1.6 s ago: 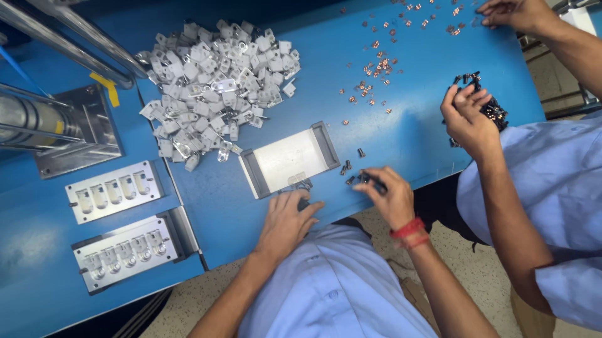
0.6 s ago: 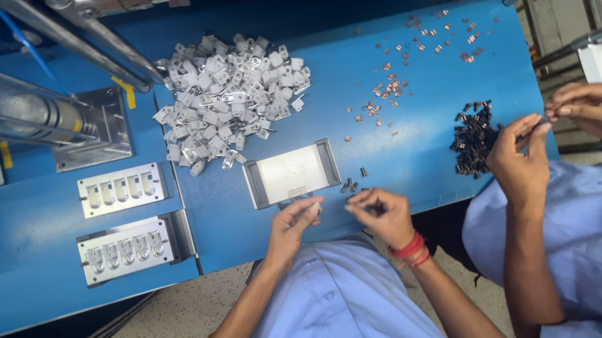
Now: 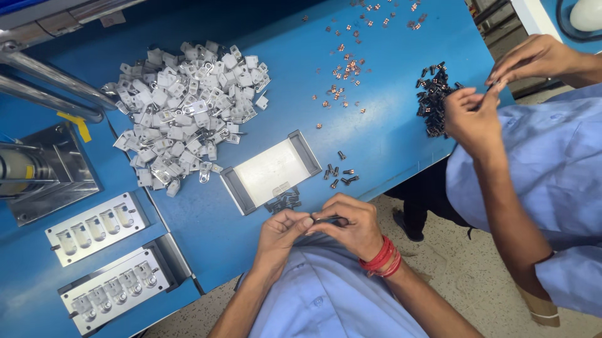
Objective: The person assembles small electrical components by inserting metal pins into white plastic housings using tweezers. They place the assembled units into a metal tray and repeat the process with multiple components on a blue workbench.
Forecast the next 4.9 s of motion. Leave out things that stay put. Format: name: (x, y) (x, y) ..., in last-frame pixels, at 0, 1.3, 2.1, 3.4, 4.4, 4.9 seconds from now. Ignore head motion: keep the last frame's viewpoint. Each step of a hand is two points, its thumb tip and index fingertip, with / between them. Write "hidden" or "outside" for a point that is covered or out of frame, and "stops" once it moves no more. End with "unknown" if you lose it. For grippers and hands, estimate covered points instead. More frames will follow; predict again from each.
black tweezers: (331, 221) (373, 122) (332, 234) (342, 162) (326, 213) (312, 225)
left hand: (308, 221)/(310, 219) (290, 232)/(278, 215) (320, 245)/(315, 215) (311, 228)/(302, 215) (290, 223)/(293, 219) (292, 223)/(294, 220)
right hand: (312, 227)/(319, 213) (357, 125)/(362, 121) (320, 252)/(312, 237) (342, 167)/(337, 156) (311, 220)/(308, 209) (303, 231)/(300, 219)

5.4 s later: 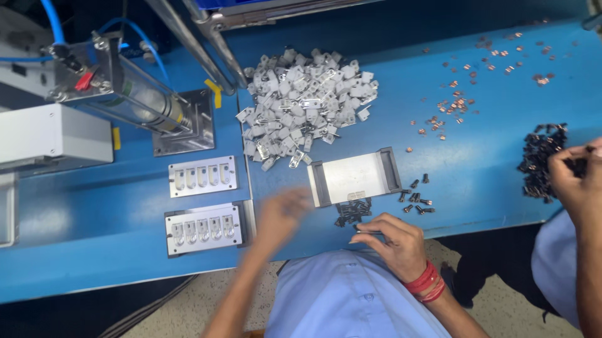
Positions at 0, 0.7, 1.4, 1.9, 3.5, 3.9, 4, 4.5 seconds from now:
black tweezers: (369, 231) (414, 226) (426, 227) (386, 213) hidden hidden hidden (323, 243)
five-slot metal tray: (202, 176) (274, 171) (329, 183) stops
white plastic housing: hidden hidden hidden (333, 189) hidden hidden hidden (282, 190)
left hand: (304, 206)/(306, 193) (272, 194)/(273, 155) (314, 168)/(312, 145) (325, 194)/(326, 191) outside outside outside/(7, 240) (290, 203)/(281, 188)
right hand: (356, 238)/(363, 227) (397, 229)/(405, 220) (410, 231)/(414, 219) (366, 217)/(372, 213) unknown

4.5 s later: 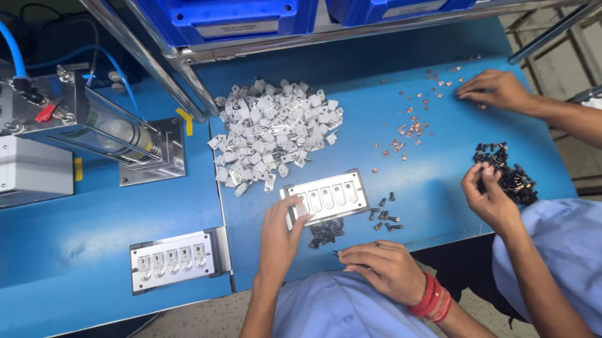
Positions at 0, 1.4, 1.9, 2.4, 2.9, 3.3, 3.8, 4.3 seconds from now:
black tweezers: (342, 254) (374, 241) (382, 245) (389, 237) (443, 251) (428, 230) (392, 235) (383, 235)
white plastic housing: (300, 205) (319, 200) stops
white plastic housing: hidden (347, 237) (353, 241) (343, 226) (330, 197) stops
white plastic housing: hidden hidden hidden hidden hidden hidden (365, 236) (353, 230)
left hand: (305, 218)/(295, 203) (352, 242)/(355, 222) (363, 245)/(365, 229) (352, 228)/(352, 214) (315, 188)/(312, 168) (304, 171)/(305, 162) (369, 239)/(372, 220) (363, 235)/(366, 220)
right hand: (348, 270)/(344, 260) (356, 246)/(362, 237) (389, 259)/(389, 252) (399, 248)/(401, 241) (427, 245)/(425, 234) (413, 235)/(424, 223) (373, 247)/(384, 244) (396, 250)/(394, 244)

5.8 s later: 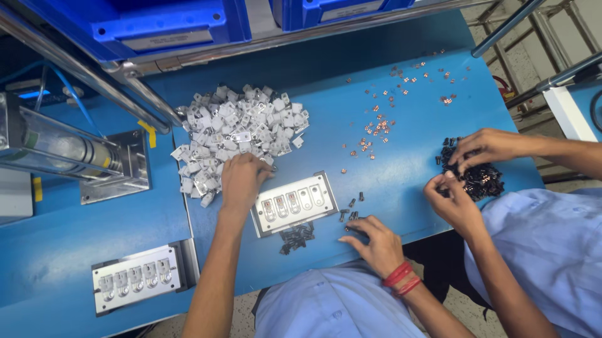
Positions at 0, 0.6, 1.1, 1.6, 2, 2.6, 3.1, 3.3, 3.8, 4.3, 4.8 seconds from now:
black tweezers: (357, 230) (313, 253) (314, 219) (316, 240) (325, 234) (387, 232) (387, 238) (371, 246) (343, 243) (311, 247) (320, 218)
white plastic housing: hidden hidden (288, 230) (299, 233) (299, 221) (305, 198) stops
white plastic housing: hidden hidden hidden hidden hidden hidden (263, 175) (293, 208) (304, 242) (293, 243) (301, 235)
left hand: (270, 176)/(268, 168) (264, 177)/(261, 167) (281, 235)/(284, 217) (299, 237)/(302, 220) (298, 226)/(299, 209) (271, 176)/(256, 172) (267, 174)/(261, 168) (299, 210)/(291, 205) (313, 246)/(313, 228) (302, 250)/(307, 231) (312, 249)/(313, 221)
right hand: (345, 238)/(351, 225) (295, 267)/(296, 261) (297, 229)/(300, 225) (333, 251)/(331, 246) (332, 245)/(331, 238) (377, 230)/(377, 218) (365, 241)/(368, 236) (352, 255)/(352, 246) (331, 247)/(330, 240) (319, 261)/(317, 255) (335, 254)/(330, 239)

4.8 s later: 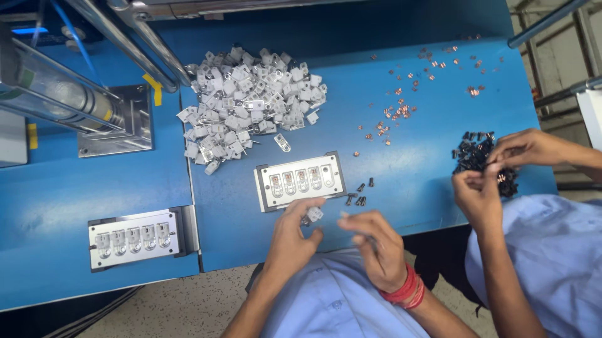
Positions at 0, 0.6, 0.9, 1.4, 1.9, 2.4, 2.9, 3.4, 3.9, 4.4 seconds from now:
black tweezers: (334, 199) (345, 172) (417, 191) (410, 203) (399, 160) (417, 157) (367, 200) (335, 232) (385, 157) (339, 237)
five-slot metal tray: (301, 181) (298, 182) (236, 200) (81, 239) (76, 249) (76, 249) (76, 249) hidden hidden hidden
white plastic housing: (313, 215) (323, 177) hidden hidden hidden hidden hidden hidden hidden hidden
left hand: (322, 230)/(325, 202) (305, 191)/(303, 186) (230, 224)/(233, 215) (68, 251)/(78, 244) (262, 248)/(247, 224) (300, 226)/(297, 212) (289, 220)/(292, 216) (322, 233)/(317, 213) (295, 231)/(292, 222) (302, 235)/(303, 232)
right hand: (347, 238)/(343, 222) (327, 186)/(331, 163) (404, 190)/(398, 184) (398, 198)/(393, 195) (404, 165)/(404, 158) (400, 156)/(405, 151) (346, 201)/(350, 194) (318, 242)/(319, 225) (371, 164)/(380, 149) (328, 235)/(325, 226)

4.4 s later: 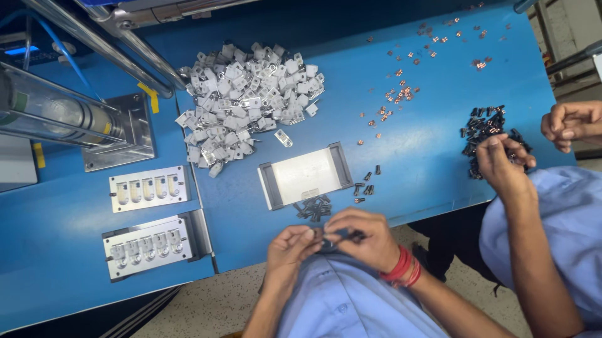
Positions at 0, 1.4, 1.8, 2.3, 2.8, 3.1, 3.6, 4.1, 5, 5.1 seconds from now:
black tweezers: (346, 234) (370, 203) (339, 243) (349, 247) (391, 136) (391, 143) (337, 242) (347, 247) (361, 209) (344, 238)
left hand: (309, 233)/(310, 230) (302, 219)/(305, 215) (308, 226)/(321, 232) (338, 257)/(332, 246) (300, 225)/(297, 214) (298, 230)/(294, 227) (314, 238)/(318, 234) (333, 254)/(330, 231) (292, 230)/(298, 227) (302, 232)/(311, 230)
right hand: (334, 233)/(330, 223) (351, 203)/(350, 193) (321, 239)/(321, 225) (337, 251)/(334, 236) (372, 137)/(385, 134) (373, 142)/(381, 140) (332, 241)/(322, 227) (337, 253)/(333, 237) (341, 207)/(339, 202) (331, 238)/(326, 232)

